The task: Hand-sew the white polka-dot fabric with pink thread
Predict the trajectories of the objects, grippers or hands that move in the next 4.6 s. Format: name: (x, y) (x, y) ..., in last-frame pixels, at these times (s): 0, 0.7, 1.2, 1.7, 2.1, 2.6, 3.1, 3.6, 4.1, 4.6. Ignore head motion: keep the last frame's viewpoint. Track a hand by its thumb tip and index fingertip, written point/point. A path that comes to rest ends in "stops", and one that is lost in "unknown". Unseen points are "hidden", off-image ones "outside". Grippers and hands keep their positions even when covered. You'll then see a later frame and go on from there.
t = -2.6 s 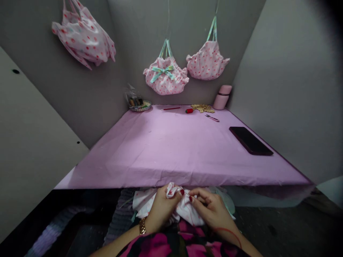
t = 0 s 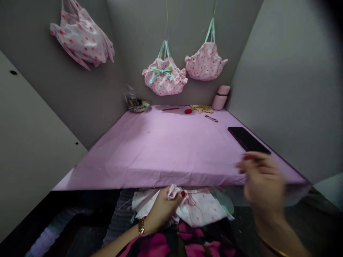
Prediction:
needle with pink thread: (236, 166) (220, 178) (221, 183) (223, 189) (188, 195) stops
right hand: (242, 159)/(238, 156) (228, 173)/(228, 174) unknown

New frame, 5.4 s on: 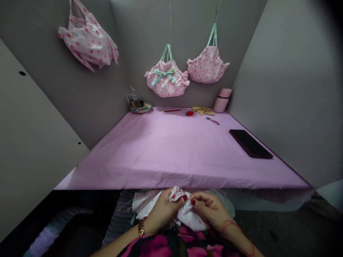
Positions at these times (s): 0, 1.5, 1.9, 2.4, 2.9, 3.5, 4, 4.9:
needle with pink thread: (190, 200) (239, 172) (191, 193) (194, 190) (244, 170) (232, 163) (200, 184) (195, 191)
left hand: (190, 199)/(184, 201) (187, 196)/(184, 200) (187, 197)/(184, 201) (188, 198)/(185, 201) (188, 199)/(185, 201) (188, 197)/(185, 200) (189, 197)/(184, 202) (185, 193)/(181, 198)
right hand: (191, 200)/(187, 203) (222, 173)/(218, 168) (190, 193)/(193, 199) (194, 188)/(196, 195) (261, 160)/(261, 164) (235, 164)/(235, 158) (199, 182)/(199, 186) (195, 194)/(194, 196)

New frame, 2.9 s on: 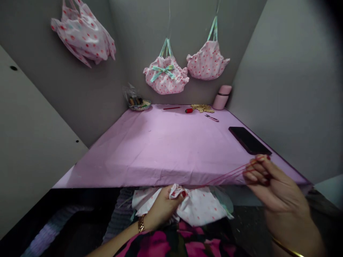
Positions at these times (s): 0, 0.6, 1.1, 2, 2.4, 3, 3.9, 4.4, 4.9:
needle with pink thread: (244, 166) (232, 159) (199, 181) (195, 188) (188, 193) stops
right hand: (260, 157)/(261, 161) (235, 160)/(234, 155) (198, 179)/(198, 183) (195, 191)/(193, 193) (191, 197)/(185, 198) (191, 198)/(182, 195) (190, 197)/(183, 198) stops

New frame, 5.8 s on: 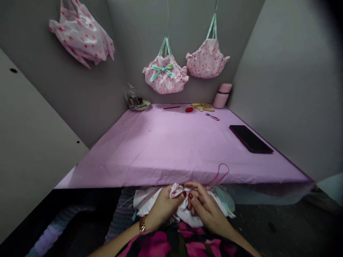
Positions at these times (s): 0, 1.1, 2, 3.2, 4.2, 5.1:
white polka-dot fabric: (183, 206) (190, 206) (191, 207) (182, 205) (186, 202) (188, 205)
needle with pink thread: (189, 193) hidden (252, 166) (227, 168) stops
left hand: (188, 193)/(184, 197) (189, 195)/(186, 199) (189, 196)/(186, 200) (185, 191)/(183, 195) (172, 181)/(171, 184) (171, 181)/(167, 184)

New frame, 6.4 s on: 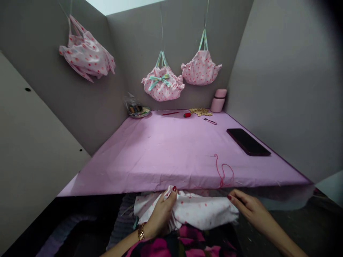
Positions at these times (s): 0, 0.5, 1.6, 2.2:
needle with pink thread: (223, 171) (223, 171) (220, 172) (240, 173)
left hand: (177, 188)/(181, 195) (184, 196)/(182, 196) (184, 194)/(181, 202) (185, 193)/(181, 202)
right hand: (229, 197)/(232, 206) (232, 196)/(235, 205) (211, 154)/(211, 156) (257, 155)/(251, 153)

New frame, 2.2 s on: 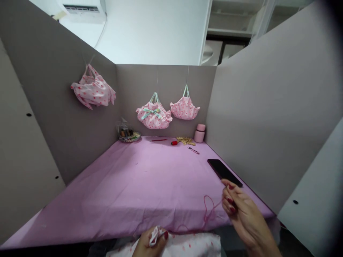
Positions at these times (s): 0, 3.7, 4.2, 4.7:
white polka-dot fabric: (177, 246) hidden hidden (160, 189)
right hand: (226, 187)/(224, 185) (183, 166)/(183, 170) unknown

